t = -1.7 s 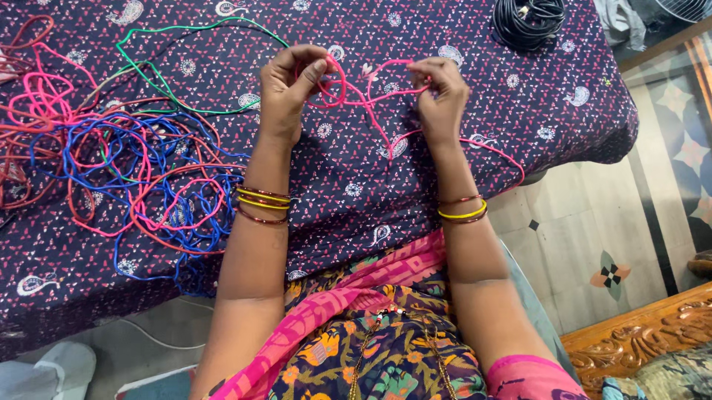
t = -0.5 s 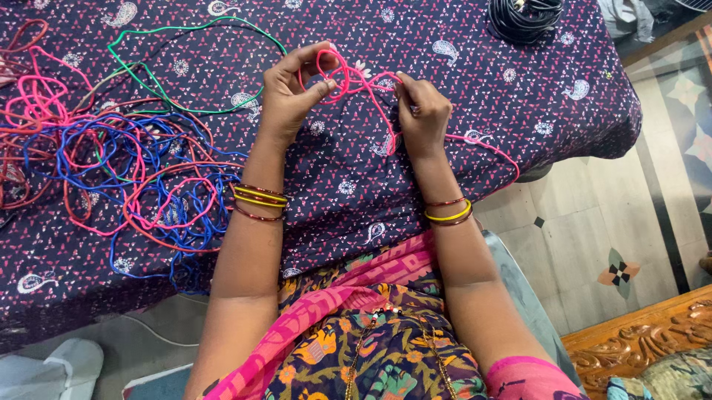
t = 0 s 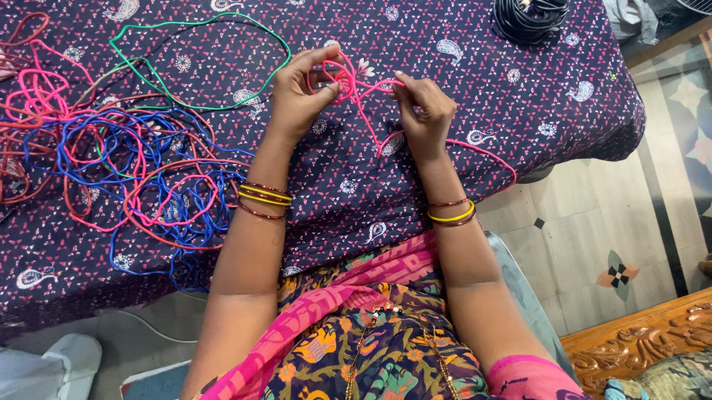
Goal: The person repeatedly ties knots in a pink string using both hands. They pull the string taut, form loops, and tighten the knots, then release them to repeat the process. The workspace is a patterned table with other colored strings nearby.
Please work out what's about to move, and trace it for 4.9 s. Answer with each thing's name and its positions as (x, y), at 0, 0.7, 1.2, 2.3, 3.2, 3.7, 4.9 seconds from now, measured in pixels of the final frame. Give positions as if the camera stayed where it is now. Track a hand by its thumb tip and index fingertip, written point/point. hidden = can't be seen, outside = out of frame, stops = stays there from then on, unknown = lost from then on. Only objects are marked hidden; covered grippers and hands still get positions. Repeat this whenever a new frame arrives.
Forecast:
pink string: (352, 87) (359, 83) (373, 62) (380, 113) (381, 140) (368, 159) (376, 165)
left hand: (340, 85)/(336, 46) (352, 89)/(352, 58) (313, 44)/(311, 30) (145, 101)/(156, 109) (370, 145)/(373, 132) (353, 168)/(365, 165) (360, 170)/(377, 169)
right hand: (397, 86)/(398, 75) (376, 77)/(378, 71) outside (515, 102)/(502, 108) (390, 146)/(378, 144) (391, 151)/(385, 145) (389, 153)/(392, 141)

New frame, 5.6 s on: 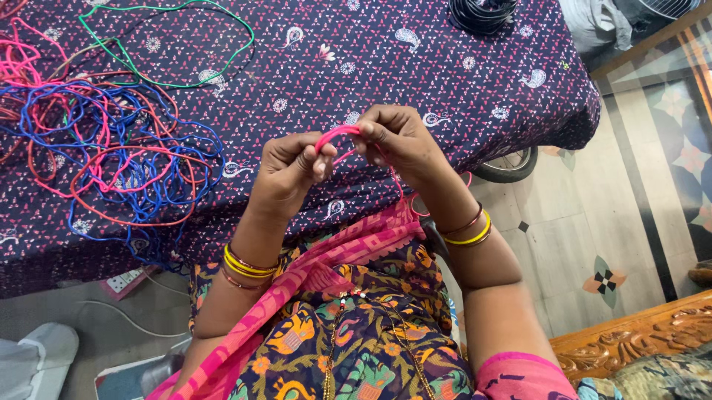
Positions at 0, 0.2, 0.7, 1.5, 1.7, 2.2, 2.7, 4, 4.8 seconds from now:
pink string: (339, 132) (337, 119) (345, 125) (280, 112) (302, 143) (349, 150) (272, 118) (293, 112) (322, 129)
left hand: (311, 149)/(330, 151) (309, 140)/(328, 141) (317, 133)/(348, 140) (212, 106)/(230, 107) (283, 117)/(300, 129) (333, 149)/(348, 167) (194, 117)/(204, 138) (252, 110)/(261, 123) (289, 137)/(315, 156)
right hand: (366, 124)/(359, 135) (364, 125)/(353, 127) (363, 125)/(356, 123) (369, 157)/(366, 155) (355, 182)/(345, 179) (361, 143)/(359, 130) (372, 157)/(368, 148) (457, 111)/(462, 88) (348, 128)/(324, 124)

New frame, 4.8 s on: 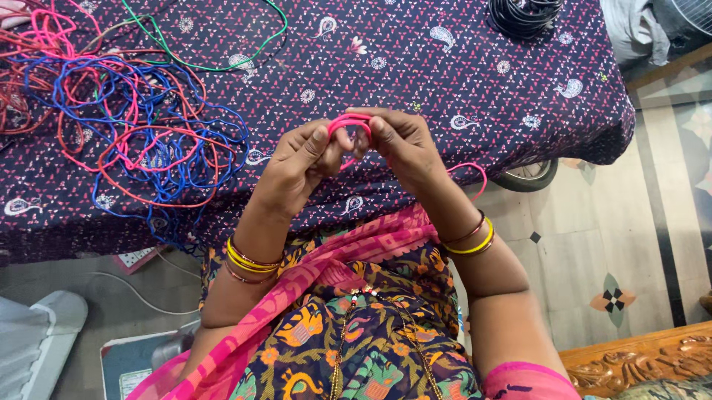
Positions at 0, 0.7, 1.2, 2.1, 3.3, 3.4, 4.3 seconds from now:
pink string: (350, 120) (349, 123) (340, 108) (244, 90) (315, 110) (317, 101) (360, 129)
left hand: (318, 126)/(342, 147) (315, 119)/(353, 145) (288, 106)/(318, 123) (152, 93)/(184, 83) (256, 94)/(291, 91) (242, 93)/(275, 94) (349, 131)/(372, 130)
right hand: (377, 120)/(352, 115) (376, 122)/(363, 129) (365, 123)/(348, 113) (361, 132)/(360, 126) (362, 159)/(368, 158) (401, 109)/(402, 108) (371, 151)/(365, 138)

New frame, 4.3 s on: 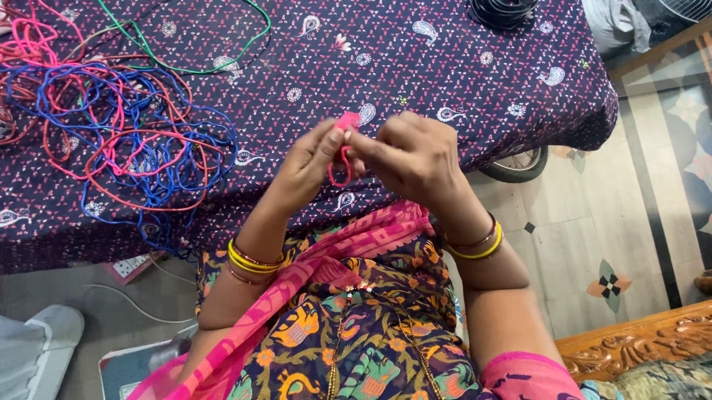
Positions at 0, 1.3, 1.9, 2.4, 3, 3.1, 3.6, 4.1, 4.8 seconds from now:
pink string: (346, 128) (343, 120) (342, 125) (195, 94) (232, 101) (243, 104) (318, 107) (320, 115) (327, 113)
left hand: (335, 131)/(359, 129) (324, 128)/(339, 145) (300, 118)/(326, 143) (103, 100)/(129, 114) (147, 98)/(158, 118) (156, 96)/(162, 106) (281, 104)/(304, 120) (284, 105)/(296, 128) (279, 112)/(295, 138)
right hand: (357, 149)/(350, 137) (363, 109)/(357, 135) (352, 119)/(337, 130) (371, 113)/(363, 106) (356, 170)/(356, 173) (343, 185)/(344, 186) (367, 154)/(352, 147) (369, 125)/(369, 81) (360, 112)/(333, 107)

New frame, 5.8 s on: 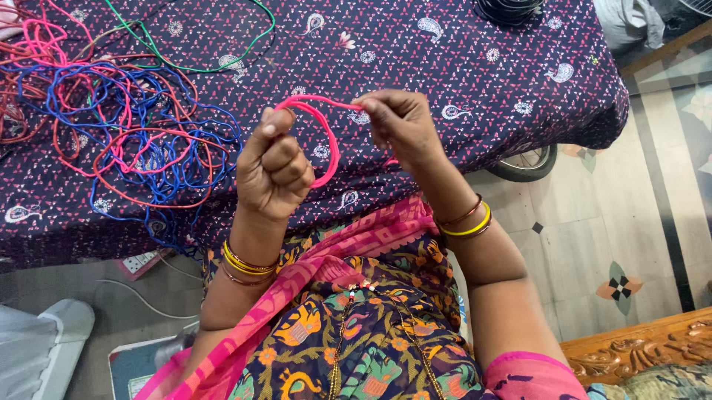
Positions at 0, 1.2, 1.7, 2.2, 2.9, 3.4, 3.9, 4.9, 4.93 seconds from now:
pink string: (319, 119) (306, 108) (348, 122) (341, 125) (340, 135) (245, 99) (312, 109) (316, 111) (319, 114)
left hand: (262, 112)/(266, 135) (253, 98)/(273, 114) (348, 139)/(360, 151) (281, 109)/(299, 142) (312, 117)/(337, 156) (159, 93)/(188, 125) (248, 96)/(281, 113) (261, 110)/(290, 141) (264, 112)/(294, 143)
right hand: (367, 101)/(354, 103) (348, 173)/(339, 167) (362, 169)/(348, 156) (354, 122)/(333, 108) (353, 138)/(341, 123) (374, 111)/(364, 107) (358, 178)/(340, 174) (344, 132)/(325, 122) (345, 131)/(327, 123)

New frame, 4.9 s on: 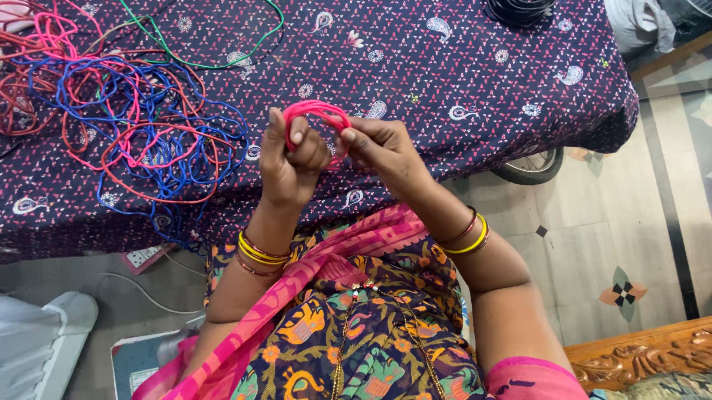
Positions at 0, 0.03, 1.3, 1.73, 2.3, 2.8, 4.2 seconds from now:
pink string: (322, 112) (325, 114) (327, 117) (210, 87) (319, 110) (369, 152) (365, 135)
left hand: (266, 110)/(295, 142) (269, 112)/(299, 144) (262, 99)/(282, 132) (128, 98)/(159, 118) (269, 104)/(290, 126) (337, 129)/(348, 161) (351, 131)/(368, 153)
right hand: (349, 133)/(331, 123) (351, 132)/(333, 124) (350, 120)/(340, 129) (380, 125)/(378, 115) (353, 206)/(341, 202) (370, 130)/(367, 116) (359, 160)/(354, 148)

